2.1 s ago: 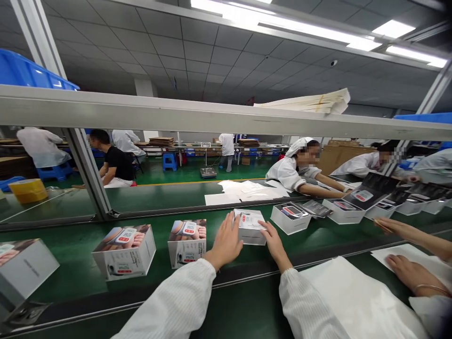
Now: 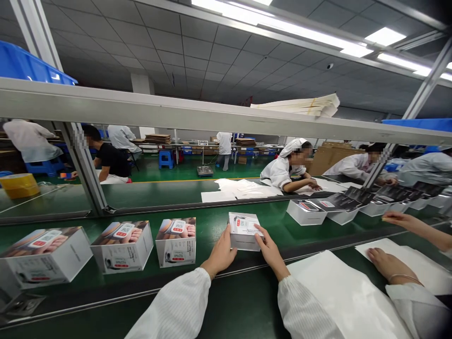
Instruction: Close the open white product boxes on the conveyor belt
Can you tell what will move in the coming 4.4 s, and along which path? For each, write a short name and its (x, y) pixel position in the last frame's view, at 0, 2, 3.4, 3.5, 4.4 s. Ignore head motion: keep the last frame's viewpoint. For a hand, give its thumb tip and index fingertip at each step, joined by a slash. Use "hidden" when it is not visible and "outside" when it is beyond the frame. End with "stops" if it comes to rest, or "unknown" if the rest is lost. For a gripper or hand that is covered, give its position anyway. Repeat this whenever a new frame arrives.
white printed product box: (244, 231) (146, 236) stops
white printed product box: (306, 212) (306, 212) (247, 224) (242, 226) (219, 232)
right hand: (256, 233)/(255, 225) (242, 239)/(241, 239) (266, 223)/(263, 218) (262, 226)/(259, 218) (235, 227)/(234, 222)

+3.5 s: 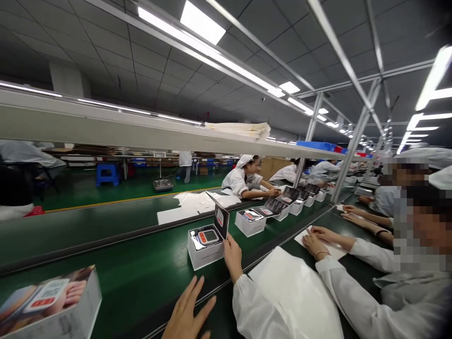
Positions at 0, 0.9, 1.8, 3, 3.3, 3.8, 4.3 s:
white printed product box: (207, 246) (176, 262) outside stops
white printed product box: (251, 221) (251, 221) hidden (185, 264) (171, 276) (143, 280) (143, 280)
left hand: (210, 325)/(217, 297) (170, 283)/(186, 245) (178, 285)/(189, 258) (190, 273)/(200, 233) (184, 279)/(192, 238) (212, 332)/(224, 315) (216, 338)/(224, 320)
right hand: (227, 240)/(224, 232) (200, 247)/(198, 242) unknown

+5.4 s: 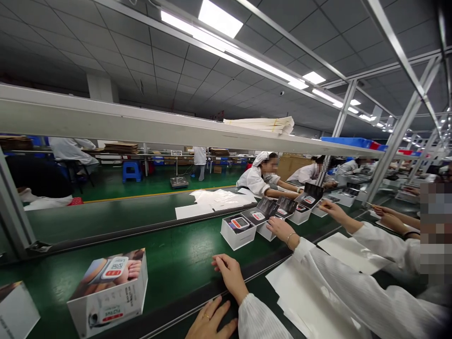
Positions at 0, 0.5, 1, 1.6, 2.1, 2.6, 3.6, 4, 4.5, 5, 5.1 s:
white printed product box: (238, 231) (238, 231) (215, 239) (198, 246) (165, 281) (151, 287) (41, 312) stops
white printed product box: (267, 229) (267, 229) (267, 229) (267, 229) (267, 229) (231, 237) (213, 247) (194, 268) (169, 272) stops
left hand: outside/(236, 318) (232, 336)/(238, 316) (230, 314)/(233, 289) (192, 277)/(195, 242) (185, 278)/(194, 235) (162, 283)/(177, 240) (200, 270)/(204, 236) (198, 270)/(206, 234) (217, 321)/(229, 294) outside/(235, 309) outside/(235, 308)
right hand: (217, 255)/(212, 259) (243, 237)/(241, 237) (236, 233)/(235, 227) (221, 235)/(222, 230) (207, 247)/(207, 241) (248, 225)/(248, 225) (227, 237)/(225, 230) (211, 249)/(209, 245) (214, 254)/(210, 255) stops

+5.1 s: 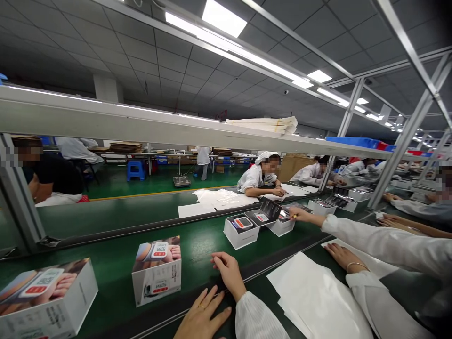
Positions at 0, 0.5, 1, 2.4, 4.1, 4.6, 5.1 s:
white printed product box: (241, 231) (241, 231) (241, 231) (215, 240) (78, 294) stops
white printed product box: (281, 223) (281, 223) (281, 223) (281, 223) (228, 236) (221, 233) (217, 240)
left hand: outside/(236, 307) outside/(234, 308) outside/(235, 309) (191, 262)/(183, 236) (205, 266)/(212, 241) unknown
right hand: (214, 255)/(211, 256) (216, 253)/(213, 254) (236, 245)/(232, 245) (211, 237)/(209, 230) (239, 232)/(237, 224) (222, 231)/(221, 228) (222, 236)/(218, 232)

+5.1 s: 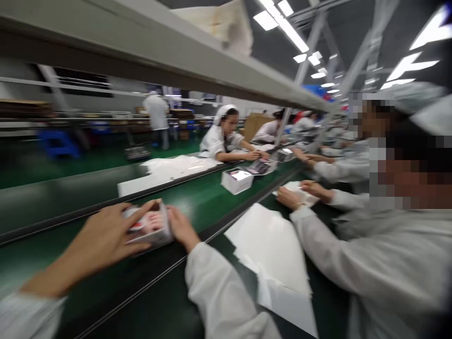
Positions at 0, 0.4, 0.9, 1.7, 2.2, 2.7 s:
white printed product box: (148, 226) (104, 264) (85, 267) stops
white printed product box: (237, 180) (237, 180) (237, 180) (237, 180) (237, 180) (201, 202)
left hand: (149, 240)/(152, 206) (121, 267)/(126, 221) (120, 278)/(122, 235) unknown
right hand: (169, 213)/(166, 209) (174, 218)/(172, 216) (171, 219)/(167, 218) (174, 216)/(169, 214) (173, 216)/(168, 215) (223, 193)/(222, 197)

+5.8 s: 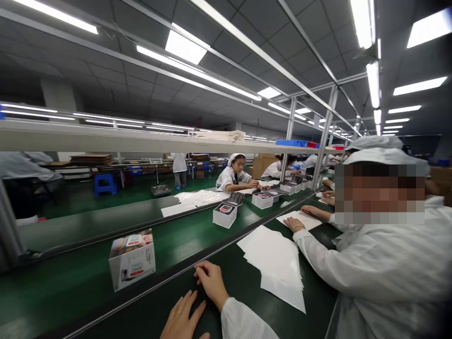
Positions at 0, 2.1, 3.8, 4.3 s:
white printed product box: (225, 215) (225, 215) (175, 233) (139, 252)

